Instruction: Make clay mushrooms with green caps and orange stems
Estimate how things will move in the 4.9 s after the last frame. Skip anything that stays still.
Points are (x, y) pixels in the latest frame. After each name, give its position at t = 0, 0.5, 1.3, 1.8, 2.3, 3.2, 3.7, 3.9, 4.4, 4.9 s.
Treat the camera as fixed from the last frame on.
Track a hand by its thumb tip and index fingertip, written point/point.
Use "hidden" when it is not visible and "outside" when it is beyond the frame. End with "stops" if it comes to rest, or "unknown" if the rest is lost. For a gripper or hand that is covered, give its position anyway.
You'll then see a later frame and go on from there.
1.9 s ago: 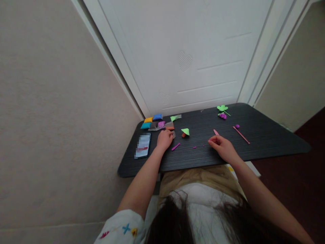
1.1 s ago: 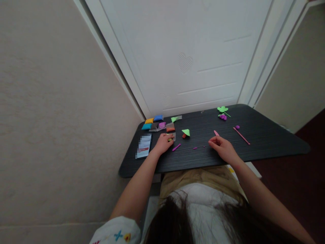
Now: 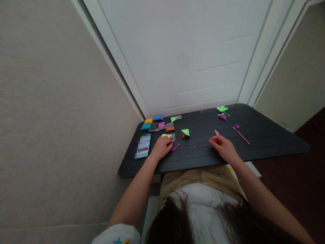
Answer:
left hand: (173, 144)/(175, 143) (174, 145)/(175, 141) (173, 139)/(174, 135) (179, 150)/(177, 146) (172, 147)/(173, 146) stops

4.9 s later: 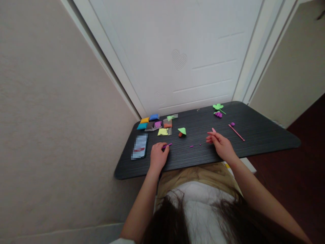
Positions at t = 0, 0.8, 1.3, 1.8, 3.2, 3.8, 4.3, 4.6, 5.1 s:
small piece of yellow clay: hidden hidden (207, 140) (207, 140) (200, 134) (200, 134) stops
left hand: (168, 146)/(168, 145) (167, 146)/(168, 144) (194, 149)/(193, 145) (186, 147)/(187, 147) stops
right hand: (212, 136)/(207, 134) (210, 137)/(206, 135) (207, 141)/(205, 137) (206, 141)/(205, 139) (203, 141)/(200, 135) (201, 140)/(198, 134) (201, 139)/(197, 133) (201, 140)/(197, 133) (200, 136)/(198, 131)

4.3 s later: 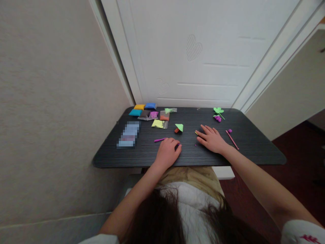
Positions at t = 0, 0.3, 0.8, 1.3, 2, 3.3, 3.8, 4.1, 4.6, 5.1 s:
right hand: (198, 139)/(195, 132) (198, 140)/(194, 132) (198, 136)/(196, 131) (198, 134)/(198, 133) (201, 132)/(200, 133) (196, 141)/(195, 132) (196, 140)/(195, 132) (195, 141)/(192, 132) (195, 140)/(192, 132) (208, 132)/(205, 129)

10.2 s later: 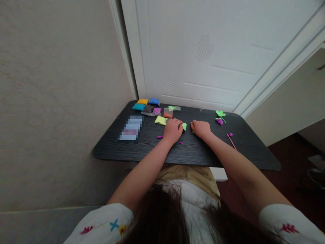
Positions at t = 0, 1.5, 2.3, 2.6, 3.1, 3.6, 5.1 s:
pink plastic clay knife: (217, 136) (217, 136) (217, 136) (217, 136) (217, 136) (218, 134) (204, 136)
small piece of yellow clay: (193, 133) (193, 133) (195, 134) (196, 134) (199, 137) stops
left hand: (181, 125)/(184, 125) (181, 126)/(184, 126) (182, 126)/(184, 126) (182, 126)/(184, 126) (183, 127)/(186, 125) (192, 136)/(195, 133) (191, 138)/(194, 137)
right hand: (191, 124)/(194, 127) (198, 118)/(200, 121) (197, 134)/(197, 135) (199, 134)/(198, 135) (214, 129)/(215, 130) (215, 136)/(217, 138) (199, 137)/(198, 135)

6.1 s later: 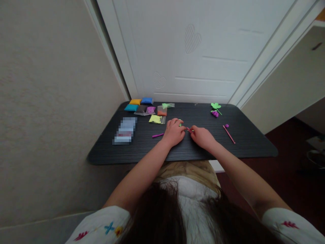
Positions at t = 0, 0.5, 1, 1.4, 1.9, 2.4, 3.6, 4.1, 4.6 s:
pink plastic clay knife: (190, 131) (189, 131) (194, 131) (232, 113) (218, 131) (212, 131) (223, 132) stops
tiny yellow clay dot: hidden hidden hidden hidden (195, 132) hidden (206, 157) (206, 159) hidden
left hand: (184, 131)/(187, 130) (183, 129)/(185, 128) (184, 129)/(186, 128) (189, 122)/(193, 123) (192, 131)/(198, 131) (192, 133)/(194, 132) (211, 163)/(214, 157) (212, 165)/(214, 160) (189, 137)/(191, 138)
right hand: (192, 132)/(193, 133) (190, 131)/(192, 132) (195, 132)/(193, 132) (207, 132)/(203, 126) (207, 144)/(201, 132) (203, 145)/(197, 133) (214, 136)/(212, 134) stops

